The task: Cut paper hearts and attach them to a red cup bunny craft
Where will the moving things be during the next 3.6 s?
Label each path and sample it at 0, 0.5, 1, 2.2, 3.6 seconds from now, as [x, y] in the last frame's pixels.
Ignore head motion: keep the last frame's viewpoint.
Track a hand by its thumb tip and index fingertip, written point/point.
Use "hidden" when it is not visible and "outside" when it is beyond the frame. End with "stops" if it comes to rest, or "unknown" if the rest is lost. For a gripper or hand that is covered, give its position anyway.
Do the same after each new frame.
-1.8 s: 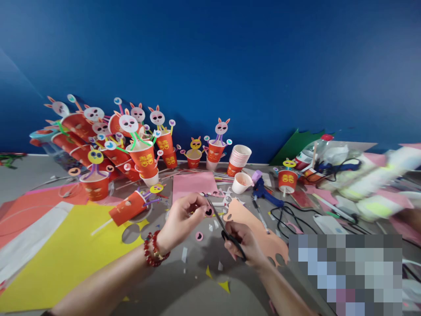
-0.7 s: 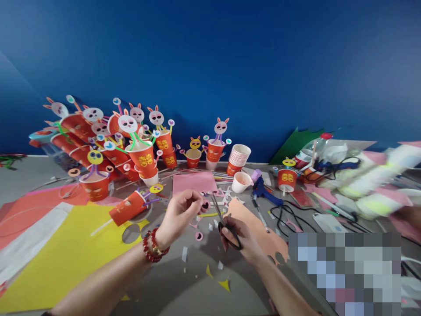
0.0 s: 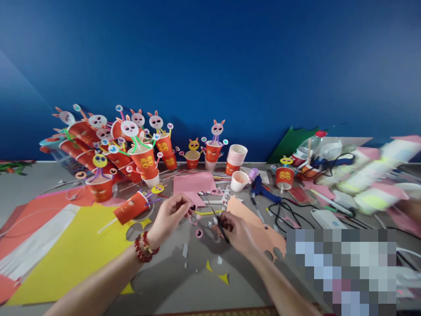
black-handled scissors: [218, 220] [216, 225] [222, 243] [236, 246] [233, 254]
pink paper cutout with dark heart: [193, 207] [190, 225] [190, 226] [192, 228] [192, 229]
left hand: [193, 203]/[193, 208] [193, 220]/[190, 225] [191, 221]/[189, 227] [193, 224]/[190, 230] [190, 227]/[189, 231]
right hand: [212, 226]/[223, 229] [213, 225]/[224, 231] [225, 247]/[233, 245] [234, 251]/[246, 255] [195, 204]/[194, 205]

